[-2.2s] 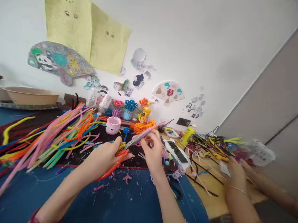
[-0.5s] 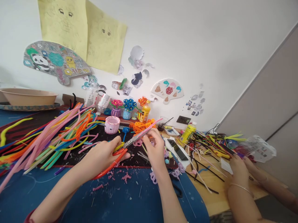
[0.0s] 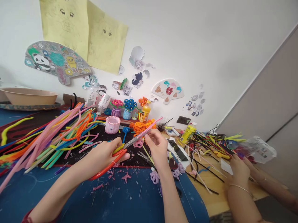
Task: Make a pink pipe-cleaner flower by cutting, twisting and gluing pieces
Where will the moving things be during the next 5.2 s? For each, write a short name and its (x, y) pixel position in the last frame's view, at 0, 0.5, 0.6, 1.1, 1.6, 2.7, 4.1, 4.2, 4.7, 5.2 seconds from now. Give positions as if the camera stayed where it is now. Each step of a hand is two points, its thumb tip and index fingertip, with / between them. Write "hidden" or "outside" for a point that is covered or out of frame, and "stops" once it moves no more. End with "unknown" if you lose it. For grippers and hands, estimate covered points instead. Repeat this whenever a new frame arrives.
pink pipe-cleaner flower: (146, 132) (147, 133) (147, 133) (147, 132) (147, 132) (146, 133) (142, 135) stops
right hand: (146, 135)/(145, 136) (147, 134)/(147, 135) (147, 134)/(147, 135) (146, 134)/(147, 135) (146, 134)/(147, 136) (145, 135)/(144, 137) (142, 138)/(141, 140) stops

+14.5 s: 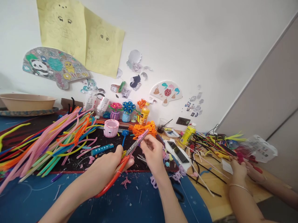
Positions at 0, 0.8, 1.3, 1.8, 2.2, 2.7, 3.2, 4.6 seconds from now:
left hand: (128, 162)/(119, 165) (128, 162)/(122, 164) (127, 160)/(120, 162) (126, 160)/(120, 161) (126, 160)/(119, 163) (127, 159)/(118, 163) (127, 161)/(120, 163) (128, 155)/(118, 161)

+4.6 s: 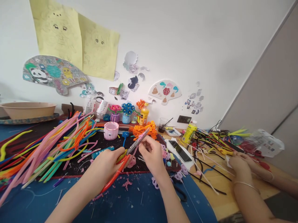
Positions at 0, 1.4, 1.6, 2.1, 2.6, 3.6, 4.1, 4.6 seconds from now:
orange-handled scissors: (127, 154) (109, 157) (104, 158) (100, 167) (102, 170) (94, 180) (95, 183) (96, 181)
pink pipe-cleaner flower: (138, 146) (133, 171) (132, 172) (133, 172) (138, 168) (135, 161) (137, 166) (137, 165)
left hand: (128, 157)/(118, 163) (112, 165)/(102, 168) (105, 163)/(95, 161) (106, 178)/(96, 173) (105, 176)/(85, 186) (99, 190)/(85, 193) (101, 194)/(85, 200) (101, 192)/(79, 202)
right hand: (140, 146)/(140, 149) (135, 156)/(136, 159) (136, 157)/(137, 159) (134, 160)/(136, 163) (135, 154)/(137, 157) (128, 156)/(127, 143) (128, 157)/(125, 140) (128, 158)/(125, 142)

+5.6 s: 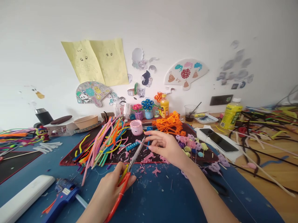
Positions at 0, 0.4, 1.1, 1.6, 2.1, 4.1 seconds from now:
orange-handled scissors: (129, 167) (129, 168) (131, 170) (133, 170) (128, 146) hidden
pink pipe-cleaner flower: (159, 155) (159, 155) (163, 158) (167, 161) (161, 157) (151, 133)
left hand: (133, 176)/(123, 179) (134, 175)/(123, 179) (137, 172)/(126, 190) (142, 172)/(130, 189) (141, 151)/(132, 159) unknown
right hand: (149, 148)/(144, 135) (149, 148)/(144, 135) (150, 148)/(145, 135) (153, 150)/(149, 140) (150, 149)/(148, 138) (152, 133)/(155, 130)

